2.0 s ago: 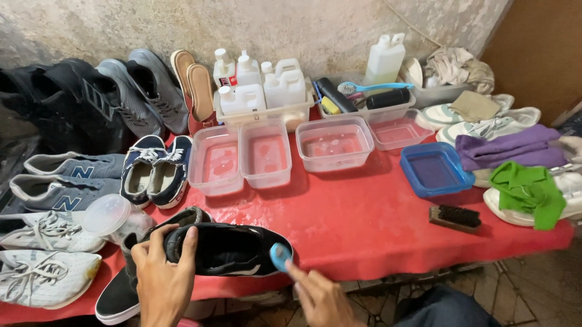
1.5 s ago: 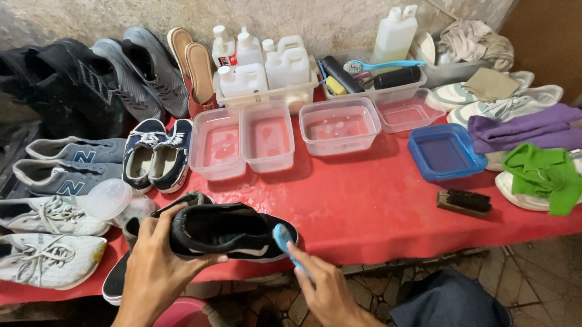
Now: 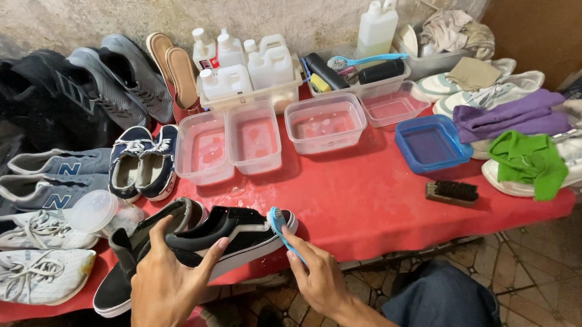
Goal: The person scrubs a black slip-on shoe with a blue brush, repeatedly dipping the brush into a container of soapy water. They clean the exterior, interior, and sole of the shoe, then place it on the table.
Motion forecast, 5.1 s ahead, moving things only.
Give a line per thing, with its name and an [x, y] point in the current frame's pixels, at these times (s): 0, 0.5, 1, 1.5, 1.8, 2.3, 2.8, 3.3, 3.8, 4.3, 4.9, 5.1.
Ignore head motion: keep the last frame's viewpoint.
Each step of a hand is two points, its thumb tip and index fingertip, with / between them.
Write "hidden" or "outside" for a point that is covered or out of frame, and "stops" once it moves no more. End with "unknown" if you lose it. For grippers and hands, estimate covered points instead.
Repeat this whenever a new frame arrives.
black canvas shoe with white sole: [232, 237] [233, 240] [232, 241] [236, 238] [240, 238] [250, 235] [252, 235] [247, 235] [242, 234] [250, 234] [252, 235] [255, 232]
light blue scrubbing brush: [286, 238] [282, 248] [298, 234] [296, 235] [296, 233] [273, 157] [247, 131] [246, 130] [291, 233] [299, 248] [301, 239] [311, 232]
left hand: [225, 244]/[170, 220] [226, 241]/[172, 220] [226, 243]/[176, 218] [241, 255]/[188, 210] [242, 267]/[208, 217] [252, 271]/[228, 215] [259, 263]/[225, 209] [249, 263]/[215, 211] [239, 260]/[209, 214] [239, 260]/[215, 219] [243, 263]/[218, 218] [251, 263]/[227, 215]
right hand: [288, 260]/[280, 234] [293, 263]/[281, 238] [302, 247]/[295, 224] [301, 248]/[293, 225] [301, 247]/[293, 224] [283, 173]/[277, 158] [265, 130]/[264, 135] [255, 142]/[253, 134] [304, 249]/[289, 225] [307, 260]/[302, 238] [311, 248]/[303, 223] [315, 248]/[308, 223]

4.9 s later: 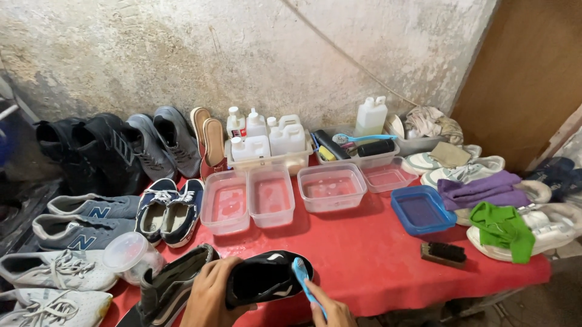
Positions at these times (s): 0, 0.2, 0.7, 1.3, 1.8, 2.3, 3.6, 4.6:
black canvas shoe with white sole: [268, 279] [272, 275] [277, 276] [271, 285] [273, 279] [271, 278] [289, 268] [295, 267]
light blue scrubbing brush: [308, 289] [317, 283] [313, 277] [313, 284] [318, 277] [307, 294] [319, 279] [334, 272]
left hand: [258, 306]/[242, 260] [265, 306]/[250, 257] [270, 299]/[256, 248] [264, 303]/[251, 253] [261, 308]/[250, 256] [257, 306]/[242, 263] [291, 255]/[278, 261] [294, 261]/[289, 240]
right hand: [318, 299]/[310, 273] [322, 299]/[315, 275] [317, 294]/[313, 273] [321, 293]/[312, 277] [322, 290]/[312, 265] [315, 307]/[305, 275] [324, 293]/[317, 266] [325, 282]/[335, 256]

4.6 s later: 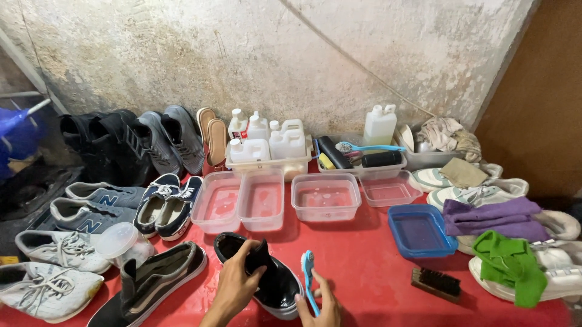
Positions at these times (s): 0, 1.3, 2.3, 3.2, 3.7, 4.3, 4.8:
black canvas shoe with white sole: [264, 276] [245, 278] [252, 281] hidden hidden [264, 269] [256, 271]
light blue scrubbing brush: [309, 285] [254, 264] [274, 282] [267, 205] [262, 196] [274, 214] [270, 214]
left hand: [264, 269]/[262, 248] [238, 293]/[246, 275] [251, 279]/[266, 263] unknown
right hand: [298, 295]/[313, 269] [250, 293]/[249, 247] [273, 305]/[274, 265] [280, 206]/[279, 205] [283, 204]/[272, 197] [291, 220]/[280, 213] [291, 226]/[275, 215]

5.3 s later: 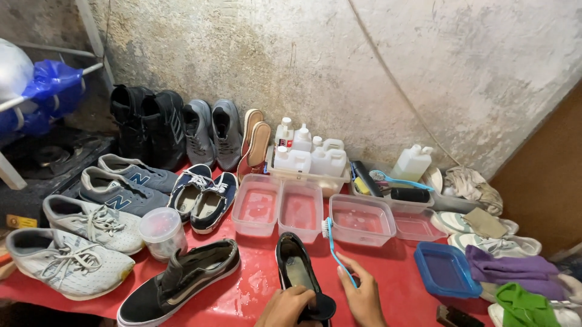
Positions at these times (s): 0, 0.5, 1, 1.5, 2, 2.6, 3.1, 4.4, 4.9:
black canvas shoe with white sole: [300, 283] [311, 296] [311, 295] [309, 296] [316, 295] [305, 295] stops
light blue scrubbing brush: [334, 251] [338, 286] [325, 291] [327, 292] [342, 281] [318, 303] [317, 304] [319, 297] [321, 293]
left hand: [316, 323]/[309, 306] [306, 272]/[306, 277] [316, 277]/[304, 297] [314, 279]/[320, 281] [321, 281]/[328, 287] [294, 272]/[303, 273] [294, 273]/[304, 268] [294, 273]/[304, 267] [291, 261]/[306, 266]
right hand: [340, 269]/[335, 255] [340, 305]/[338, 295] [318, 313]/[321, 293] [317, 312]/[320, 298] [346, 298]/[344, 289] [328, 321]/[320, 298] [328, 322]/[319, 299] [325, 314]/[320, 287] [329, 309]/[322, 282]

